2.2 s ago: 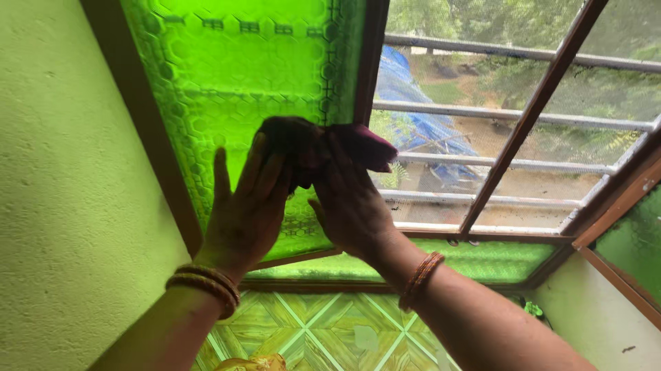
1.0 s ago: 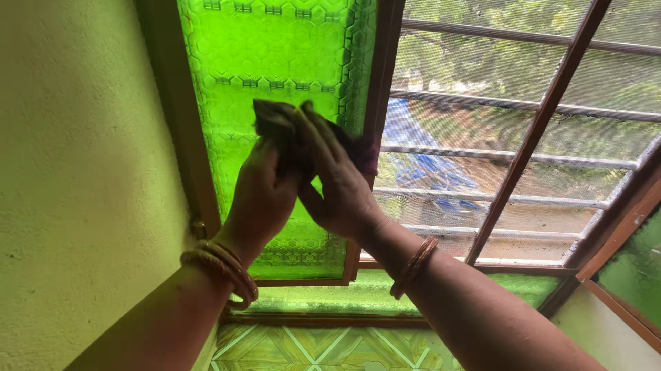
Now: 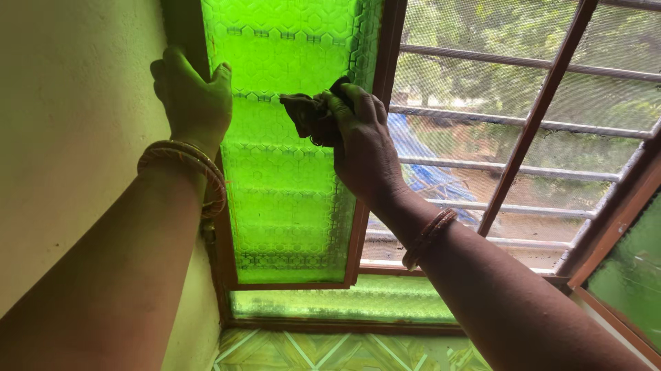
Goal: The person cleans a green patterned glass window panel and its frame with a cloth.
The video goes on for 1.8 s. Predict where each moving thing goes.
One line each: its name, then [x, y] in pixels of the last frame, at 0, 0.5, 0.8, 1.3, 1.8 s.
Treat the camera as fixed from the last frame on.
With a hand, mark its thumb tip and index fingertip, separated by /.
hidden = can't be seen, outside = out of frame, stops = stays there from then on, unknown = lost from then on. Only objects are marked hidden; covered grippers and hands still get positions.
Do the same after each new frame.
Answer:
dark maroon cloth: [318, 113] [309, 97] [295, 69] [309, 75] [295, 82]
green patterned glass window panel with brown frame: [289, 124] [292, 145] [290, 151] [305, 158] [291, 157]
left hand: [225, 71]/[182, 54] [207, 52]/[162, 41] [206, 58]/[156, 28] [249, 54]/[213, 52] [201, 48]/[214, 67]
right hand: [341, 137]/[329, 92] [337, 115]/[331, 67] [318, 90]/[324, 35] [266, 82]/[289, 26] [226, 106]/[249, 35]

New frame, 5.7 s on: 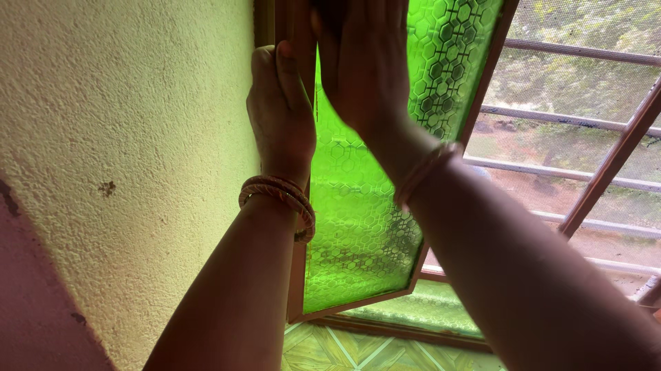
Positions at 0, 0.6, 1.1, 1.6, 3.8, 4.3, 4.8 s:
dark maroon cloth: [330, 15] [365, 126] hidden hidden hidden hidden hidden
green patterned glass window panel with brown frame: [377, 139] [387, 128] [380, 135] [379, 129] [362, 129] [366, 131] [360, 130]
left hand: [282, 46]/[291, 62] [278, 52]/[290, 63] [279, 59]/[296, 73] [262, 57]/[287, 55] outside outside outside/[271, 9]
right hand: [321, 15]/outside [317, 174]/[323, 123] unknown

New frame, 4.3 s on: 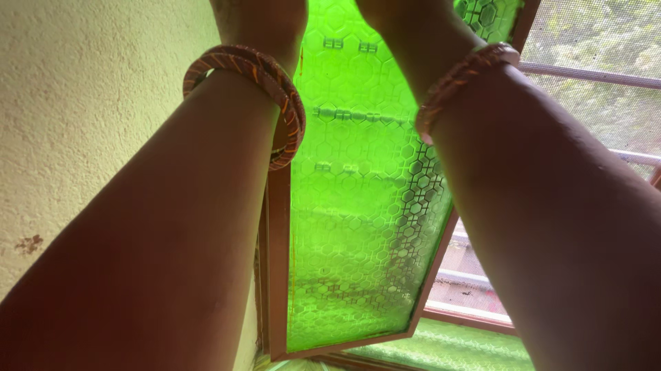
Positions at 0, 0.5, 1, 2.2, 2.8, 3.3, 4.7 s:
dark maroon cloth: hidden hidden [454, 97] hidden [324, 203] [402, 64] [245, 164]
green patterned glass window panel with brown frame: [367, 155] [360, 154] [367, 160] [368, 169] [373, 164] [372, 161] [377, 162]
left hand: outside outside/[264, 25] [253, 35]/[267, 71] [245, 69]/[266, 79] [246, 71]/[267, 86] [250, 103]/[276, 114] [199, 129]/[280, 115]

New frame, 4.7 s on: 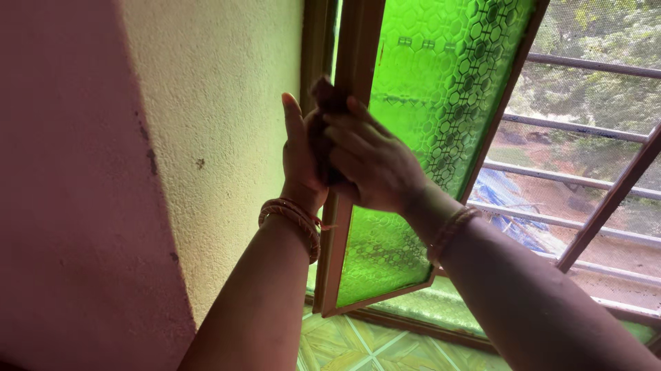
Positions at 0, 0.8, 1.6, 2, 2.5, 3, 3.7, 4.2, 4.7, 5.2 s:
dark maroon cloth: [323, 129] [329, 25] [312, 220] [305, 267] [350, 270] [375, 248] [422, 262] [409, 271] [402, 280] [483, 196]
green patterned glass window panel with brown frame: [415, 134] [406, 141] [402, 199] [389, 214] [382, 219] [400, 222] [392, 223] [397, 218] [412, 176] [412, 176]
left hand: [283, 104]/[340, 95] [292, 102]/[345, 111] [281, 184]/[313, 206] [276, 232]/[312, 247] [295, 256]/[316, 261] [318, 266]/[335, 264] [317, 257]/[332, 259] [320, 263]/[324, 251] [406, 293]/[402, 266] [462, 196]/[477, 170]
right hand: [324, 175]/[337, 156] [350, 46]/[347, 22] [320, 238]/[318, 231] [316, 289]/[313, 287] [345, 301]/[345, 300] [330, 274]/[353, 243] [397, 272]/[392, 271] [390, 282]/[388, 279] [398, 293]/[402, 274] [510, 212]/[503, 196]

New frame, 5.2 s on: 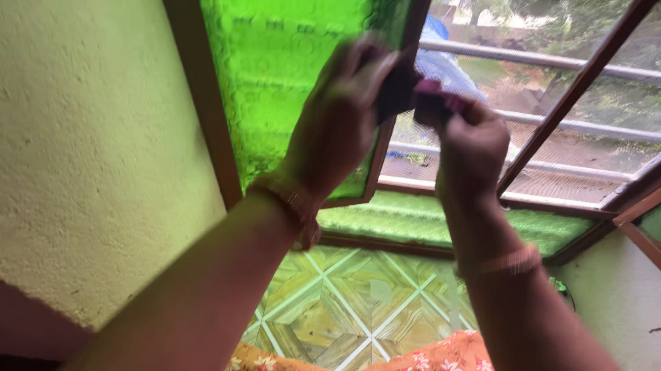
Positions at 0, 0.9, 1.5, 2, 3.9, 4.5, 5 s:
dark maroon cloth: [408, 93] [376, 149] [403, 52] outside outside outside outside
green patterned glass window panel with brown frame: [294, 77] [294, 77] outside outside outside [292, 71] [292, 71]
left hand: [377, 92]/[393, 51] [355, 178]/[398, 155] [357, 78]/[433, 54] outside unknown
right hand: [443, 114]/[437, 94] [369, 188]/[368, 169] [391, 117]/[389, 60] outside outside [322, 36]/outside unknown

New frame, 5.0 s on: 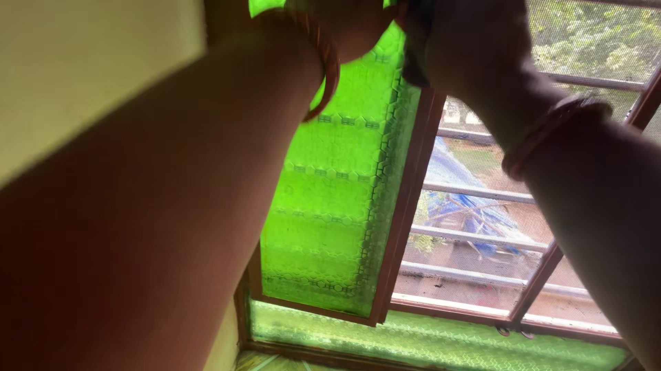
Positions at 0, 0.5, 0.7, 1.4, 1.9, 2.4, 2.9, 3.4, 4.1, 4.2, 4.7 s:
dark maroon cloth: [372, 94] [407, 74] [378, 76] [334, 145] [307, 186] [346, 257] [372, 188] [360, 272] [347, 319] [338, 318] [324, 327]

